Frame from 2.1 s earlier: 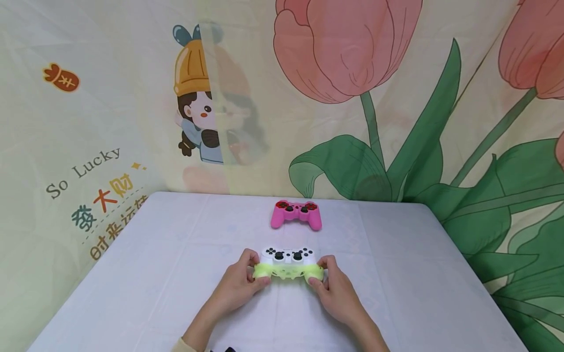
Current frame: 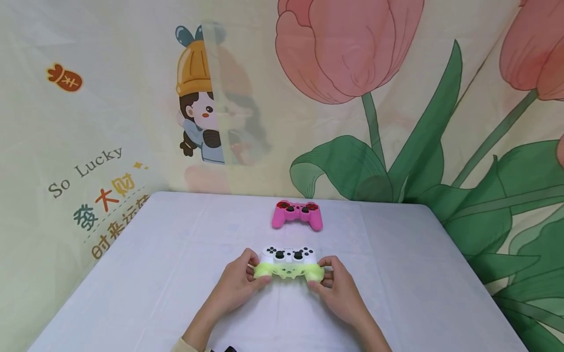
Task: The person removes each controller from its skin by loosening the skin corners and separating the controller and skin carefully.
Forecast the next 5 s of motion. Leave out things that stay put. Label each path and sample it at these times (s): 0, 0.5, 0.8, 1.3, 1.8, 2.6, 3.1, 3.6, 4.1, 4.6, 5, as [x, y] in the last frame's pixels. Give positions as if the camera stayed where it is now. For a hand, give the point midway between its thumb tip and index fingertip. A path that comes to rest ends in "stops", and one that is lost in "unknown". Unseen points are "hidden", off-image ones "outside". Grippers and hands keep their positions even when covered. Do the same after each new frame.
left hand: [263, 274] [264, 278] [263, 281] [263, 285] [263, 285] stops

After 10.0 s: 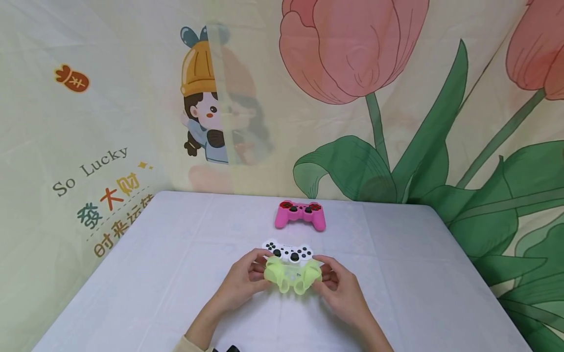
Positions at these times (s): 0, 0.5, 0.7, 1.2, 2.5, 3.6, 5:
left hand: [271, 271] [269, 271] [269, 272] [268, 269] [268, 259] stops

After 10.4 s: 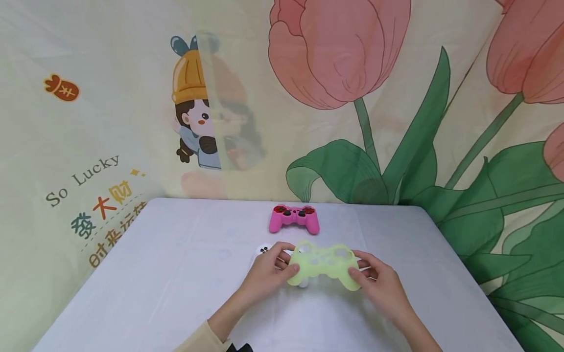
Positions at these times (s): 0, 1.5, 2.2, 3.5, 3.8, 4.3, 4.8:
light green silicone controller skin: [323, 264] [405, 281] stops
left hand: [296, 260] [377, 279] [378, 282] [317, 244] [277, 234] [252, 245] [256, 254]
right hand: [347, 260] [426, 277] [426, 276] [390, 256] [371, 252] [335, 254] [306, 260]

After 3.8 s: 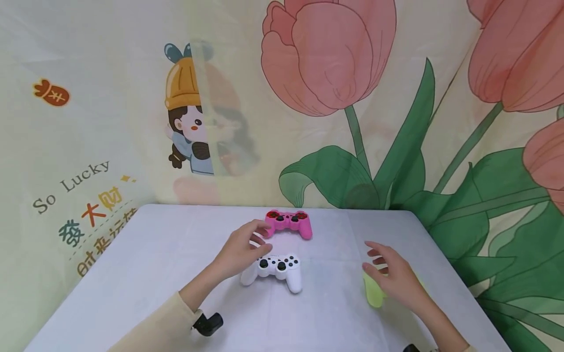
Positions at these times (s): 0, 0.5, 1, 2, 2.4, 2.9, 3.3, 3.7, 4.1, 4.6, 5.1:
white game controller: [273, 267] [273, 267] [273, 267] [273, 266] [273, 266] [281, 264] [296, 257] [319, 248] [343, 244] [364, 239] [380, 240]
left hand: [270, 238] [245, 250] [249, 260] [254, 264] [255, 266] [262, 265] [276, 258] [299, 249] [322, 244] [344, 238] [359, 240]
right hand: [363, 256] [328, 258] [299, 264] [287, 270] [288, 270] [294, 267] [309, 261] [333, 252] [357, 248] [377, 243] [395, 244]

